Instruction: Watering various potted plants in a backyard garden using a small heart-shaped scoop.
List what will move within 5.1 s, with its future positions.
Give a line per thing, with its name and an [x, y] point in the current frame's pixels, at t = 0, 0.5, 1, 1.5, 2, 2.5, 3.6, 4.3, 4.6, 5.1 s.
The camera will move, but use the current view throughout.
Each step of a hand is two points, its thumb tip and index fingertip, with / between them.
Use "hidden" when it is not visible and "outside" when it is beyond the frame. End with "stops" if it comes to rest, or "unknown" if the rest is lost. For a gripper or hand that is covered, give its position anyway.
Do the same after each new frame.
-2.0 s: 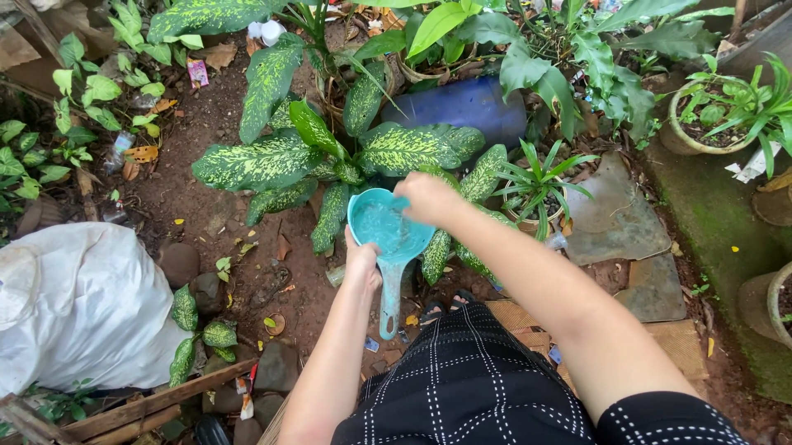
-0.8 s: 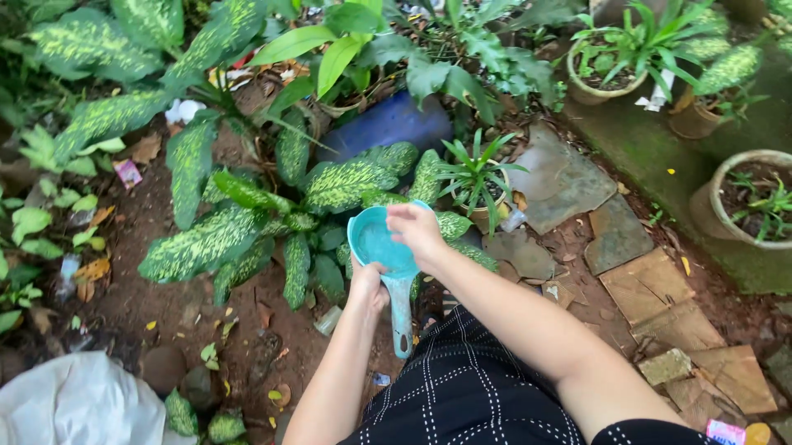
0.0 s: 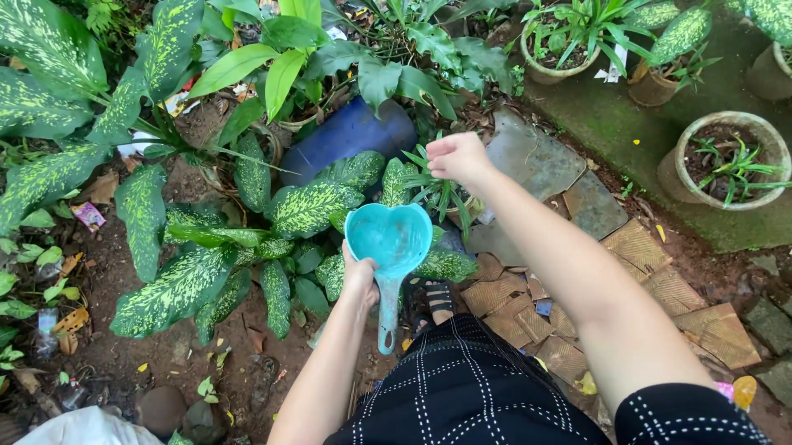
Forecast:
turquoise heart-shaped scoop: [389, 251] [391, 219] [388, 202] [387, 202] [390, 193] [385, 192] [392, 190] [392, 183] stops
left hand: [377, 267]/[351, 231] [382, 234]/[355, 197] [378, 217]/[349, 181] [378, 218]/[349, 183] [384, 207]/[355, 171] [375, 208]/[343, 172] [382, 204]/[351, 169] [381, 198]/[345, 169] [385, 196]/[350, 165] [384, 196]/[355, 160]
right hand: [430, 157]/[426, 150] [406, 189]/[391, 174] [424, 159]/[416, 160] [420, 144]/[418, 143] [418, 177]/[413, 180] [424, 132]/[406, 132] [409, 161]/[393, 154] [443, 131]/[445, 129] [415, 155]/[398, 148] [428, 148]/[423, 151]

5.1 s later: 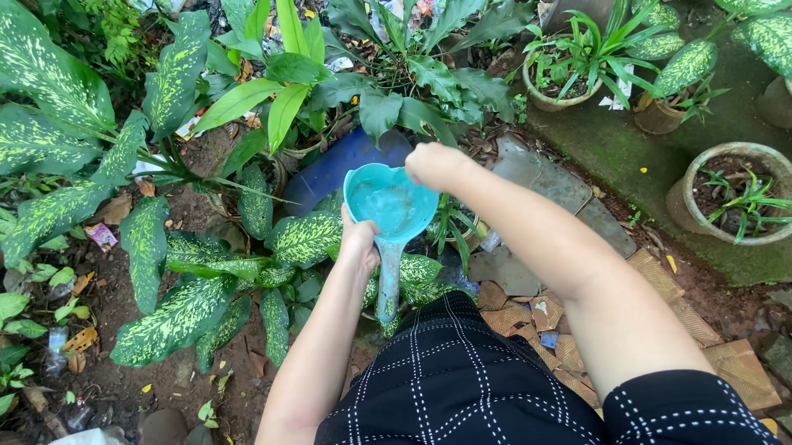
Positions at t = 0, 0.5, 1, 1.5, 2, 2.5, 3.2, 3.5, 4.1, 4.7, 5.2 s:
right hand: [425, 181]/[420, 184] [421, 176]/[402, 172] [423, 186]/[419, 186] [413, 186]/[403, 182] [432, 163]/[429, 161] [420, 196]/[402, 192] [428, 168]/[422, 162] [417, 190]/[411, 185] [438, 160]/[443, 157] [424, 198]/[419, 200] [435, 177]/[425, 166]

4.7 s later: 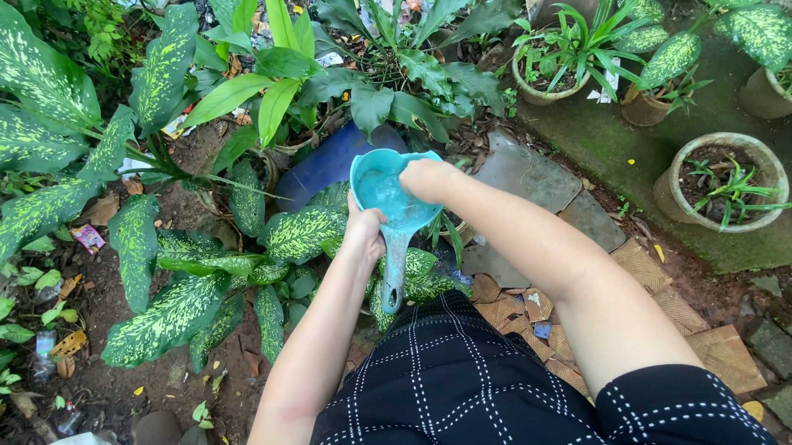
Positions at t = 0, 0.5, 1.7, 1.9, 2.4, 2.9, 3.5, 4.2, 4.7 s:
turquoise heart-shaped scoop: [395, 203] [388, 212] [268, 388] [240, 414] outside outside outside [152, 381] [125, 371]
left hand: [386, 218]/[358, 181] [379, 232]/[351, 194] [264, 420]/[232, 395] outside/[207, 422] outside outside outside [144, 410]/[116, 383] [110, 399]/[95, 367]
right hand: [419, 192]/[414, 195] [430, 171]/[421, 160] [260, 341]/[242, 335] [222, 379]/[202, 375] outside outside outside [142, 388]/[144, 379] [102, 280]/[79, 276]

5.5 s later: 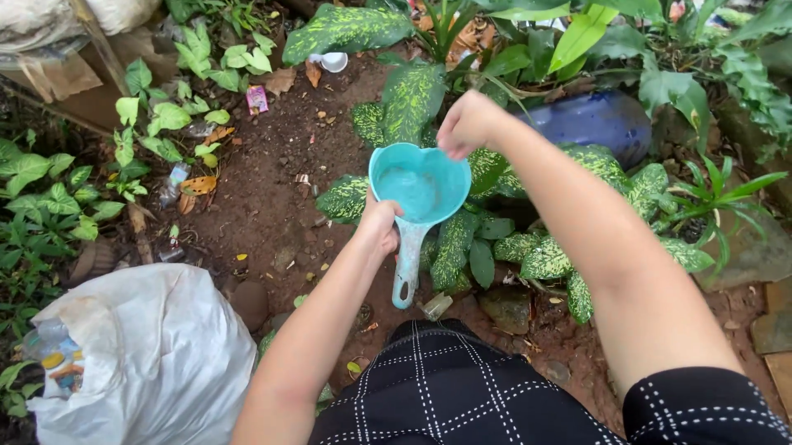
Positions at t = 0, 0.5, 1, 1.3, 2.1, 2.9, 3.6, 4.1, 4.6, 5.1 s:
turquoise heart-shaped scoop: [417, 197] [417, 191] [416, 189] [416, 186] [418, 150] [431, 143] [419, 141] [427, 139] [412, 145] [357, 172]
left hand: [403, 215]/[386, 175] [402, 207]/[383, 167] [405, 204]/[382, 169] [402, 203]/[379, 164] [403, 166]/[366, 130] [414, 158]/[376, 125] [408, 159]/[366, 129] [414, 151]/[373, 120] [403, 164]/[362, 142] [349, 195]/[319, 164]
right hand: [444, 148]/[442, 144] [450, 121]/[431, 112] [435, 180]/[428, 185] [472, 108]/[473, 104] [470, 158]/[461, 156] [487, 142]/[486, 145] [493, 106]/[498, 106] [472, 133]/[455, 134] [486, 127]/[490, 124] [465, 154]/[460, 127]

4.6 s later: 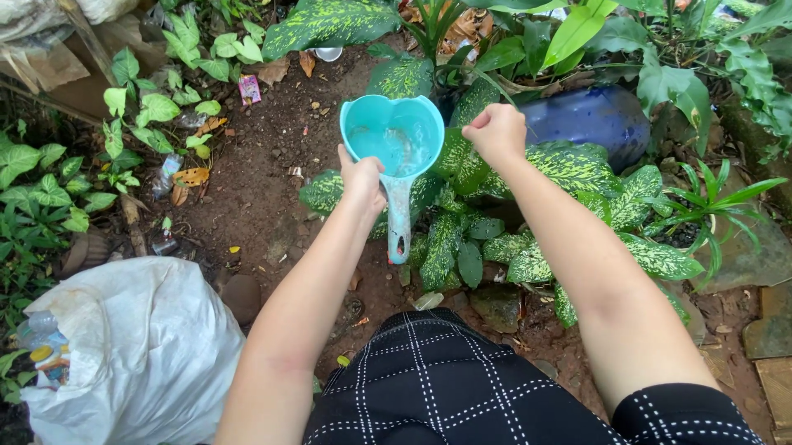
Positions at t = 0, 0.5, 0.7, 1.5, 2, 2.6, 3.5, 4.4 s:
turquoise heart-shaped scoop: [392, 148] [333, 177] [312, 190] [231, 188] [197, 166] [213, 123] [274, 38] [314, 35]
left hand: [382, 169]/[340, 145] [324, 202]/[294, 168] [301, 214]/[269, 181] [215, 207]/[194, 173] [178, 182]/[166, 149] [192, 135]/[190, 102] [256, 37]/[271, 7] [294, 36]/[312, 12]
right hand: [470, 131]/[475, 127] [448, 158]/[444, 129] [426, 156]/[422, 126] [281, 170]/[275, 147] [237, 155]/[236, 135] [244, 115]/[249, 102] [319, 44]/[324, 59] [363, 20]/[361, 18]

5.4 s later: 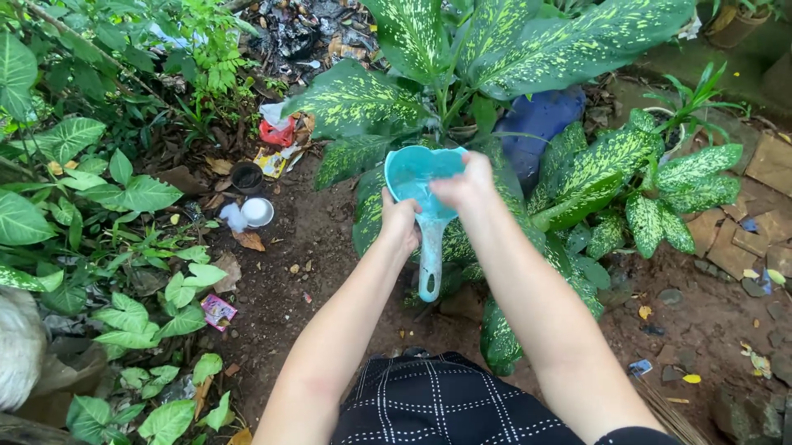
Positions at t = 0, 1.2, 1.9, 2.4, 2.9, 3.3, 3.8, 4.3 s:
turquoise heart-shaped scoop: [426, 195] [424, 194] [428, 189] [425, 204] [407, 251] [427, 306] [533, 347] [621, 377]
left hand: [420, 209]/[396, 178] [417, 207]/[396, 175] [416, 207]/[386, 180] [413, 219]/[392, 183] [393, 263]/[391, 220] [405, 312]/[411, 269] [503, 346]/[509, 304] [584, 377]/[584, 327]
right hand: [462, 149]/[440, 145] [461, 144]/[440, 157] [448, 166]/[429, 167] [435, 142]/[444, 120] [440, 240]/[447, 203] [460, 314]/[475, 274] [572, 368]/[592, 335] [673, 403]/[696, 370]

